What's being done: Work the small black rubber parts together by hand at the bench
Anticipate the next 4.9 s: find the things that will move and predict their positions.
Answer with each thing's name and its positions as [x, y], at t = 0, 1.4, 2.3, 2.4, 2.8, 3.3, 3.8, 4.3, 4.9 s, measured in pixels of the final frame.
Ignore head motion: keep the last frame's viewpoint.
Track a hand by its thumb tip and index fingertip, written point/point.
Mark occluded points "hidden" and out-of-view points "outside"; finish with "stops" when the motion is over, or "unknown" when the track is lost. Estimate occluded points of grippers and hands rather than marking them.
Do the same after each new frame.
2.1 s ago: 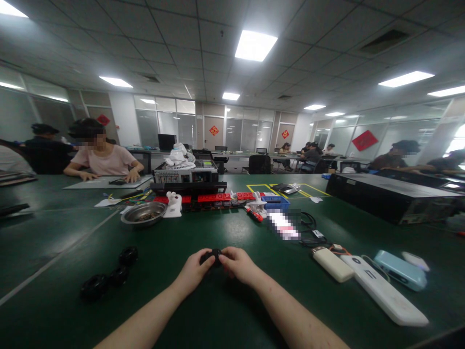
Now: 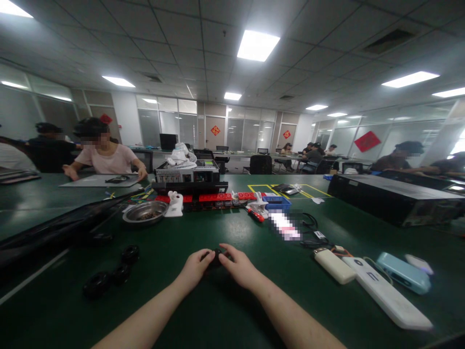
small round black rubber part: [217, 255] [213, 256] [206, 246] [210, 252] [216, 258] [209, 255] [198, 255] [206, 262] [202, 258]
left hand: [215, 251]/[217, 257] [218, 257]/[219, 255] [205, 241]/[207, 243] [214, 252]/[214, 248] [216, 254]/[219, 256] [213, 253]/[213, 251] [205, 261]/[204, 252] [211, 270]/[212, 258] [204, 253]/[205, 257]
right hand: [221, 256]/[218, 247] [221, 258]/[218, 254] [221, 253]/[218, 250] [223, 250]/[218, 254] [218, 271]/[214, 250] [222, 245]/[217, 251] [204, 252]/[205, 257] [214, 247]/[206, 264] [204, 264]/[209, 240]

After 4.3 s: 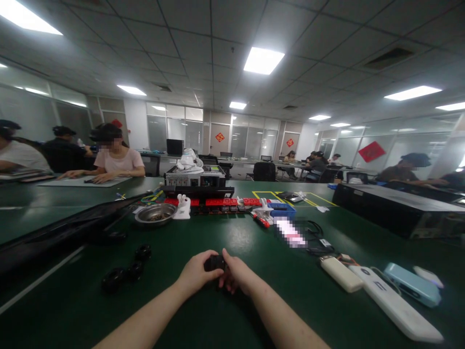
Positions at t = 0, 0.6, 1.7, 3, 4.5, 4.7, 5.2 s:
left hand: [221, 271]/[221, 259] [214, 253]/[214, 258] [226, 276]/[225, 259] [216, 251]/[216, 264] [220, 258]/[219, 255] [217, 252]/[218, 261] [220, 262]/[218, 253]
right hand: [223, 249]/[215, 266] [215, 264]/[218, 242] [228, 249]/[224, 270] [221, 268]/[216, 247] [221, 257]/[220, 259] [221, 267]/[218, 250] [226, 248]/[222, 258]

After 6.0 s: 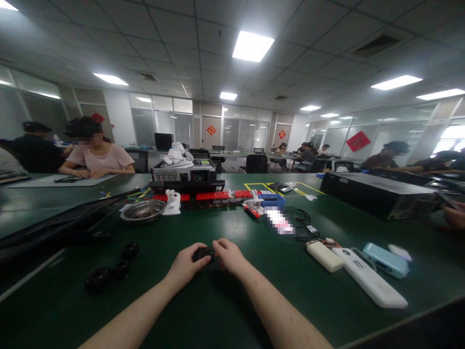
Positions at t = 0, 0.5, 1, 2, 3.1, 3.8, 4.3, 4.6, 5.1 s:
left hand: [210, 254]/[209, 249] [207, 246]/[208, 255] [212, 260]/[211, 250] [209, 254]/[208, 246] [205, 246]/[207, 253] [210, 258]/[209, 247] [207, 248]/[206, 250] [210, 259]/[209, 249] [206, 245]/[208, 251]
right hand: [212, 243]/[212, 247] [208, 260]/[204, 245] [212, 243]/[212, 253] [211, 246]/[211, 252] [208, 260]/[207, 247] [213, 245]/[214, 258] [210, 249]/[210, 247] [213, 244]/[213, 257] [209, 255]/[207, 244]

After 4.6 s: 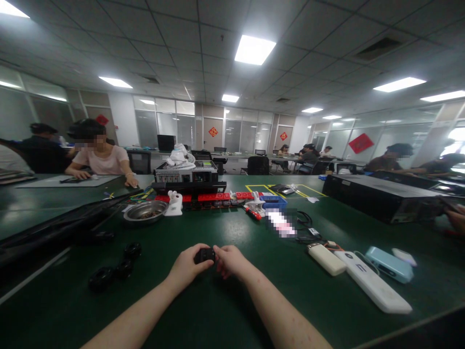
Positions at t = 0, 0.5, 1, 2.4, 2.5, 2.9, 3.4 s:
left hand: [212, 260]/[210, 250] [208, 246]/[209, 253] [211, 258]/[211, 250] [209, 252]/[208, 250] stops
right hand: [214, 246]/[215, 259] [210, 256]/[209, 245] [214, 248]/[214, 259] [213, 249]/[211, 247] [215, 244]/[213, 253] [212, 251]/[210, 255] [214, 243]/[212, 249]

